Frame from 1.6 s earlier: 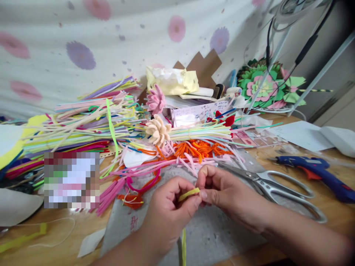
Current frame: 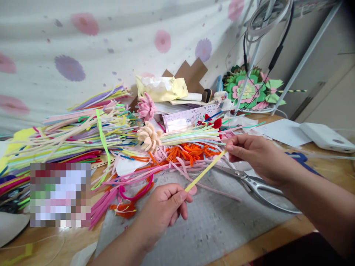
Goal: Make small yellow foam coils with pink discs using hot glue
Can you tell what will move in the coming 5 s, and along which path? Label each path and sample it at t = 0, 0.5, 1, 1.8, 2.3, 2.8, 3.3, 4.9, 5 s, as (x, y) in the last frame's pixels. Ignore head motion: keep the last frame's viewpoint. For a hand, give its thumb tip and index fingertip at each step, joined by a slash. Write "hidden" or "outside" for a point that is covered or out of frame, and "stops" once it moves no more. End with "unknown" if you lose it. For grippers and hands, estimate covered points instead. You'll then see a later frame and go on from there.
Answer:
yellow foam strip: (204, 172) (219, 164) (250, 239) (165, 226) (170, 229) stops
blue hot glue gun: (301, 160) (301, 160) (301, 160) (301, 160) (301, 160) (301, 160) (301, 160) hidden (295, 141)
short thin white string: hidden hidden hidden hidden hidden (190, 183) (183, 186) (183, 195) (183, 196)
left hand: (190, 191)/(191, 203) (190, 194)/(193, 207) (181, 245)/outside (182, 183)/(177, 192) (182, 184)/(176, 192) (183, 183)/(178, 194) (185, 184)/(180, 194) (178, 183)/(175, 193) (178, 184)/(175, 194)
right hand: (222, 145)/(229, 153) (249, 127)/(255, 137) (274, 203)/(275, 202) (204, 169)/(200, 171) (208, 171)/(207, 176) (196, 184)/(198, 184) (194, 193)/(191, 195) unknown

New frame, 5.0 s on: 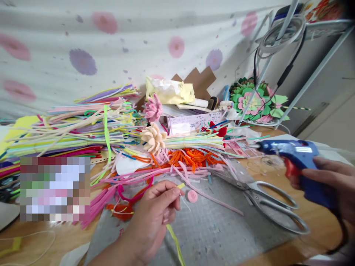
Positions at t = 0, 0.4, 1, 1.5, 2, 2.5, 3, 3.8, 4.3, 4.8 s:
blue hot glue gun: (301, 159) (250, 197) (247, 204) (245, 204) (247, 185) (290, 170) (289, 173) (288, 180) stops
short thin white string: (186, 203) (184, 203) (185, 204) (185, 204) (186, 205) (188, 206) (190, 212) (189, 186) (189, 195) hidden
left hand: (182, 189)/(178, 200) (180, 189)/(177, 199) (182, 191)/(177, 204) (182, 191)/(178, 204) (182, 190)/(179, 202) (185, 190)/(181, 203) (186, 193)/(181, 205) (182, 186)/(185, 193) (185, 191)/(185, 199) (184, 191)/(186, 201)
right hand: (285, 174)/(289, 175) (229, 219)/(228, 211) (229, 217)/(225, 202) (227, 219)/(224, 204) (233, 196)/(231, 186) (283, 164)/(286, 177) (238, 191)/(233, 185) (184, 194)/(195, 204) (185, 200)/(193, 208) (188, 210)/(183, 198)

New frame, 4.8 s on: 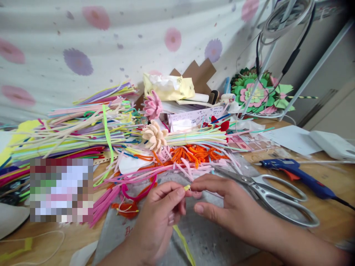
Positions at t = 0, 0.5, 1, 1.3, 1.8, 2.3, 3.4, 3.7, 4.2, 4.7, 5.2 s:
yellow foam strip: (180, 235) (182, 239) (183, 241) (181, 240) (181, 241) (183, 244) (181, 238) (181, 238) (183, 239) (183, 246) (183, 244)
left hand: (188, 188)/(190, 198) (193, 197)/(191, 212) (195, 201)/(193, 206) (194, 198)/(191, 207) (196, 199)/(193, 208) (194, 201)/(194, 212) (191, 193)/(193, 202) (191, 192)/(193, 202) (193, 195)/(194, 206) (193, 201)/(195, 218) (193, 198)/(193, 216)
right hand: (193, 207)/(187, 195) (197, 195)/(198, 199) (194, 192)/(200, 200) (195, 187)/(199, 200) (194, 198)/(196, 198) (190, 203)/(195, 198) (204, 176)/(210, 193) (209, 180)/(211, 195) (203, 198)/(197, 194) (200, 198)/(196, 204) (197, 200)/(196, 202)

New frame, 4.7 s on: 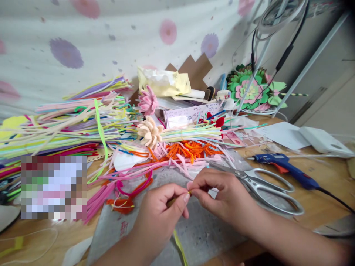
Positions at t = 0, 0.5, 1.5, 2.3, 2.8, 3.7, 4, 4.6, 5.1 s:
short thin white string: hidden hidden hidden (188, 202) hidden hidden hidden (192, 196) (194, 198)
left hand: (187, 195)/(189, 211) (187, 192)/(187, 208) (188, 195)/(190, 210) (186, 191)/(186, 207) (191, 200)/(187, 208) (193, 201)/(184, 211) (192, 202)/(189, 210) (186, 189)/(186, 205) (188, 191)/(190, 202)
right hand: (194, 192)/(190, 197) (191, 193)/(190, 195) (188, 196)/(195, 198) (194, 193)/(190, 192) (189, 194)/(191, 194) (185, 197)/(190, 196) (185, 196)/(193, 194) (194, 179)/(190, 190) (187, 185)/(192, 189)

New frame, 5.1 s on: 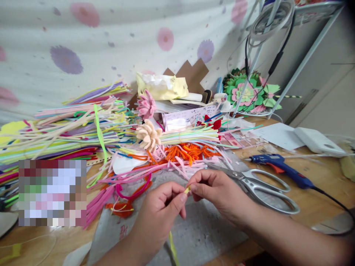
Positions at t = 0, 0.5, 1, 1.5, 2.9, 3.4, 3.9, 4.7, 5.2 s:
yellow foam strip: (171, 239) (171, 240) (171, 240) (171, 241) (168, 231) (171, 221) (168, 221) (165, 223) (167, 225)
blue hot glue gun: (282, 165) (282, 165) (282, 165) (282, 165) (282, 165) (284, 158) (286, 150) (224, 185) (229, 184)
short thin white string: (193, 200) (195, 202) (198, 204) (201, 206) (198, 186) (187, 188) (184, 186) (181, 189) (179, 191)
left hand: (186, 193)/(189, 204) (186, 196)/(188, 208) (187, 195)/(189, 206) (187, 195)/(188, 207) (183, 187)/(182, 198) (181, 182)/(178, 192) (179, 180)/(175, 190) (174, 179)/(176, 184) (175, 183)/(177, 189)
right hand: (186, 187)/(190, 191) (185, 200)/(192, 194) (190, 189)/(190, 192) (192, 193)/(192, 193) (214, 172)/(211, 172) unknown

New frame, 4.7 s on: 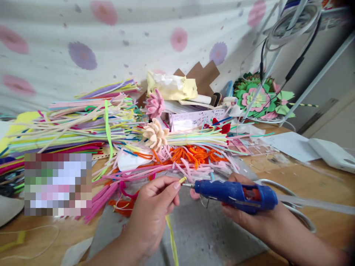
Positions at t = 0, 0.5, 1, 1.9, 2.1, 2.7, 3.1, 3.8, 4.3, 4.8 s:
yellow foam strip: (170, 228) (172, 230) (172, 230) (172, 227) (174, 227) (176, 235) (177, 236) (176, 236) (177, 240) (173, 231)
blue hot glue gun: (239, 194) (244, 194) (246, 195) (273, 170) (315, 161) (314, 179) stops
short thin white string: (188, 193) (186, 195) (187, 195) hidden hidden (194, 194) (200, 203) (207, 214) (199, 206) (192, 199)
left hand: (181, 182)/(183, 187) (182, 186)/(184, 192) (182, 189)/(185, 194) (183, 187)/(183, 195) (186, 186)/(184, 194) (190, 189)/(187, 199) (195, 197)/(193, 207) (194, 198)/(195, 208) (194, 200)/(195, 212) (189, 188)/(187, 198)
right hand: (222, 203)/(235, 205) (225, 201)/(232, 200) (229, 202)/(235, 201) (254, 181)/(253, 177) (288, 166)/(298, 175) (257, 179)/(249, 180) (202, 195)/(192, 195) (196, 197)/(199, 200) (196, 199)/(202, 201) (264, 199)/(250, 190)

